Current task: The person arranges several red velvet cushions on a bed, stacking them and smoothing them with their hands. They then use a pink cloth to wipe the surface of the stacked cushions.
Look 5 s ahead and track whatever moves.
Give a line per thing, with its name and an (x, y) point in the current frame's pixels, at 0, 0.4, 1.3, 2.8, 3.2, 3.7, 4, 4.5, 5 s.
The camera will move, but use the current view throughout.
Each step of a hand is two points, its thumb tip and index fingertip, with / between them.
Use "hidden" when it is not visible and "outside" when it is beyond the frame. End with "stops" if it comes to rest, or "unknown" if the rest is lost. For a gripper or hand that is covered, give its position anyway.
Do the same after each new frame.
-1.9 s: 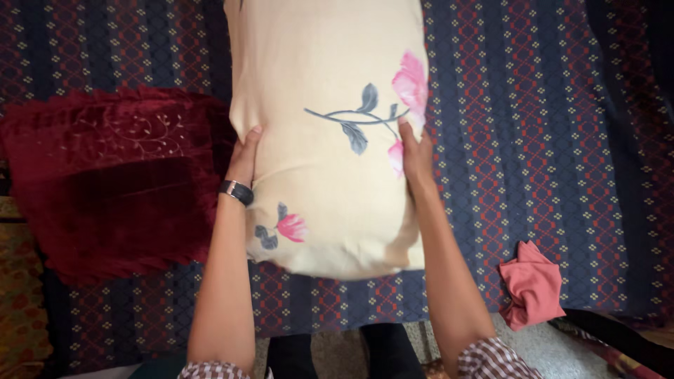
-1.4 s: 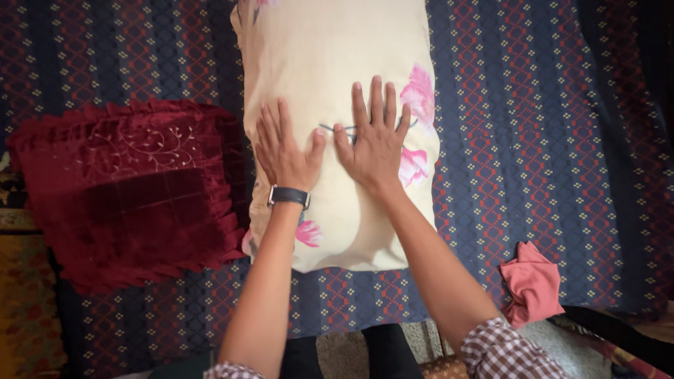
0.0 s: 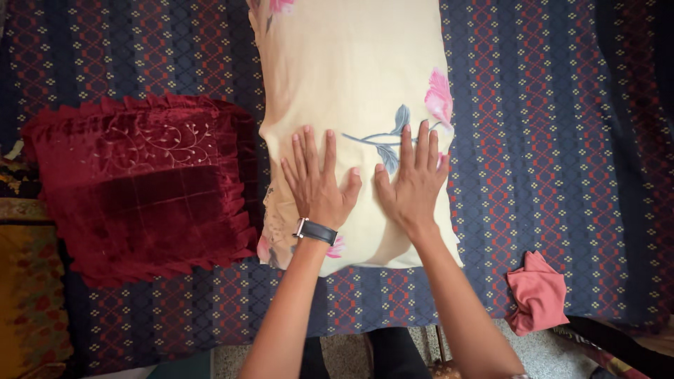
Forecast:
square red velvet cushion: (142, 187) (142, 187) (142, 187) (158, 218) (137, 250) (152, 302) (218, 316) (383, 254) (423, 197)
left hand: (357, 168)/(329, 126) (354, 42)/outside (333, 32)/outside (112, 229)/(78, 238) (66, 257)/(66, 248) (54, 296)/(38, 279) (84, 285)/(64, 262) (221, 165)/(157, 144) (270, 122)/(215, 98)
right hand: (378, 166)/(408, 126) (367, 42)/(390, 0) (360, 15)/outside (211, 211)/(252, 191) (194, 225)/(208, 197) (240, 262)/(251, 227) (334, 263)/(339, 228) (533, 212)/(540, 179) (560, 143)/(578, 111)

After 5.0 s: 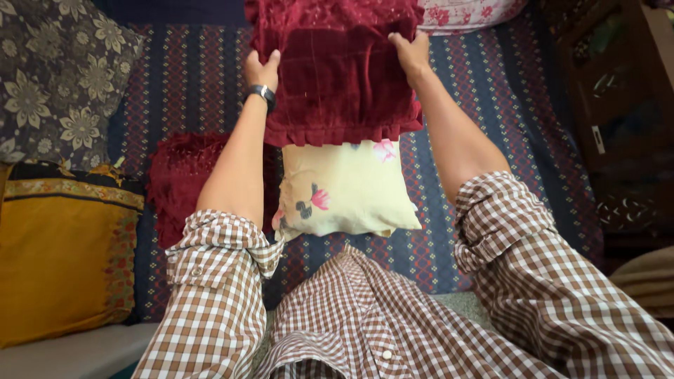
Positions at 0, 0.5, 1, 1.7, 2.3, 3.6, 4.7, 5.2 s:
square red velvet cushion: (337, 58) (340, 84) (340, 80) (340, 80) (340, 80) (338, 79) (333, 67) (333, 67)
left hand: (276, 53)/(254, 51) (290, 88)/(272, 80) (328, 91)/(315, 64) (335, 149)/(345, 98) (339, 131)/(345, 106) (297, 115)/(279, 121) (332, 154)/(329, 127) (310, 177)/(302, 155)
right hand: (392, 36)/(404, 31) (385, 63)/(406, 60) (342, 78)/(358, 51) (353, 143)/(353, 95) (350, 147)/(350, 101) (396, 123)/(395, 129) (357, 145)/(370, 121) (359, 147)/(373, 125)

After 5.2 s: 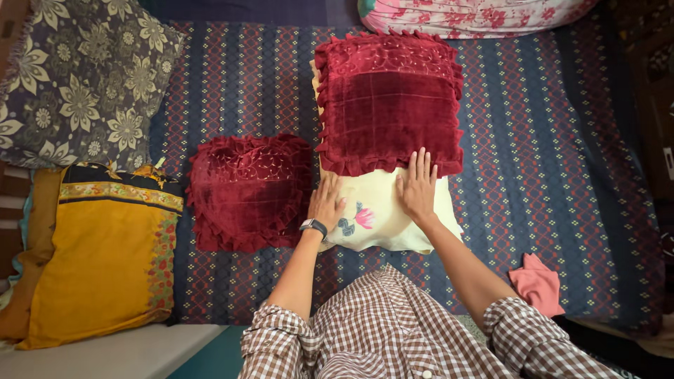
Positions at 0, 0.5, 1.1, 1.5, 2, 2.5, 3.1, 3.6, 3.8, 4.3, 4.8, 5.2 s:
heart-shaped red velvet cushion: (251, 191) (241, 188) (232, 172) (243, 178) (265, 210) (306, 205) (386, 179) (380, 177) (379, 171) (385, 181) stops
left hand: (344, 201)/(337, 177) (280, 222)/(260, 214) (225, 204)/(241, 209) (250, 211)/(257, 206) (231, 272)/(244, 250) (267, 238)/(269, 229) (335, 199)/(324, 181) (333, 192)/(320, 180) (331, 192)/(315, 184) (376, 168)/(369, 136) (379, 164)/(375, 132) (379, 161)/(372, 131)
right hand: (399, 176)/(416, 154) (332, 215)/(323, 192) (287, 212)/(299, 189) (276, 177)/(278, 183) (296, 196)/(292, 194) (354, 208)/(347, 198) (429, 205)/(432, 187) (422, 188)/(429, 175) (421, 183)/(434, 167) (379, 161)/(399, 131) (384, 151)/(402, 126) (381, 150)/(398, 124)

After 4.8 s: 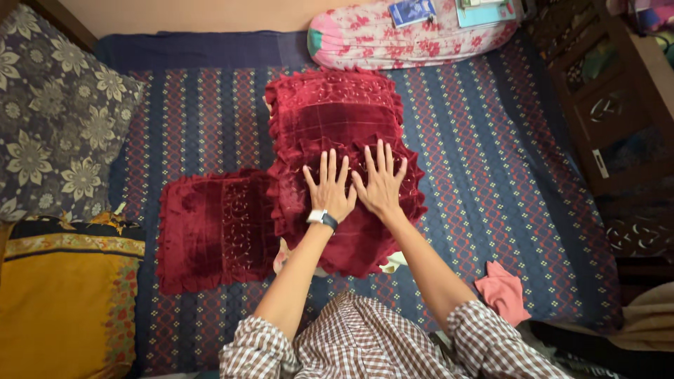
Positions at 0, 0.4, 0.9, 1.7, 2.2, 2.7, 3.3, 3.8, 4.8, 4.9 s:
left hand: (352, 188)/(345, 158) (352, 185)/(341, 157) (349, 211)/(330, 186) (356, 223)/(337, 197) (355, 227)/(341, 199) (346, 179)/(328, 152) (343, 175)/(326, 148) (343, 176)/(324, 146) stops
right hand: (356, 175)/(370, 149) (353, 175)/(366, 148) (354, 210)/(368, 181) (359, 217)/(376, 189) (362, 214)/(380, 187) (353, 178)/(374, 149) (351, 161)/(371, 140) (346, 161)/(361, 135) (340, 163)/(352, 133) (339, 161)/(351, 132)

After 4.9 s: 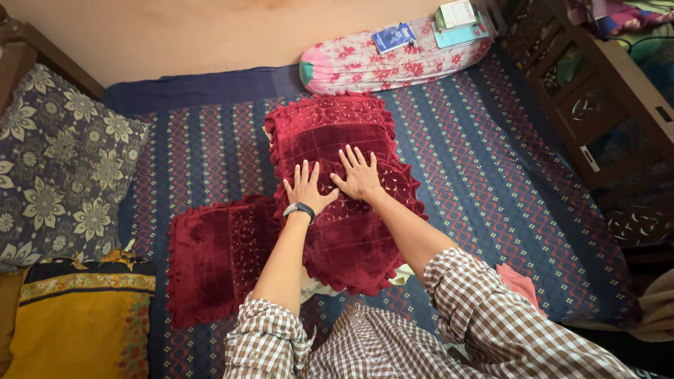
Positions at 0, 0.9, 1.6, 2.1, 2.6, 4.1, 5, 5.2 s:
square red velvet cushion: (226, 259) (226, 259) (226, 259) (226, 259) (226, 259) (226, 259) (211, 239) (208, 235)
left hand: (338, 195)/(315, 162) (338, 197)/(316, 163) (302, 182)/(280, 191) (309, 186)/(291, 169) (321, 195)/(305, 172) (259, 288)/(262, 300) (226, 261)/(243, 272) (215, 256)/(232, 252)
right hand: (332, 177)/(342, 150) (331, 178)/(340, 149) (365, 161)/(387, 156) (375, 163)/(391, 153) (365, 171)/(382, 153) (296, 243)/(286, 230) (272, 273)/(280, 256) (269, 273)/(282, 256)

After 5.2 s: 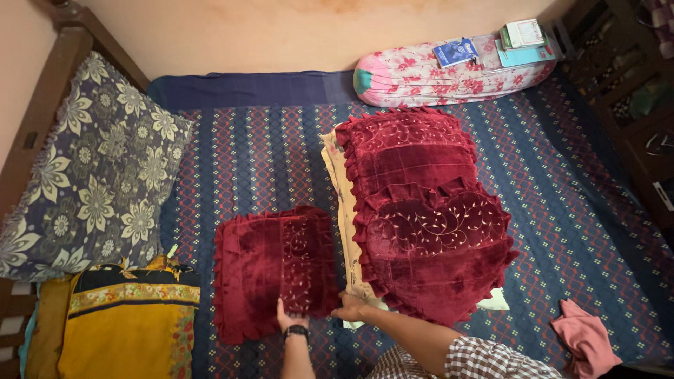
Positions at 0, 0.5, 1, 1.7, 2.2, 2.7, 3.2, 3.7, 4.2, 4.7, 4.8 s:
square red velvet cushion: (277, 274) (274, 282) (289, 271) (288, 294) (361, 255) (446, 203) (417, 206) (425, 209) stops
left hand: (274, 292)/(287, 286) (269, 286)/(277, 272) (297, 293)/(300, 278) (217, 317)/(237, 270) (270, 305)/(282, 277) (366, 205)/(364, 183) (359, 215)/(343, 203) (411, 221)/(395, 193) (439, 238)/(422, 200) (377, 247)/(354, 228) (374, 254)/(344, 239)
right hand: (330, 313)/(339, 291) (317, 292)/(323, 288) (337, 250)/(330, 249) (357, 243)/(344, 244) (419, 220)/(406, 200) (511, 169)/(507, 156) (470, 190)/(484, 173) (425, 200)/(431, 174) (426, 214)/(436, 186) (483, 222)/(495, 202) (488, 231)/(500, 213)

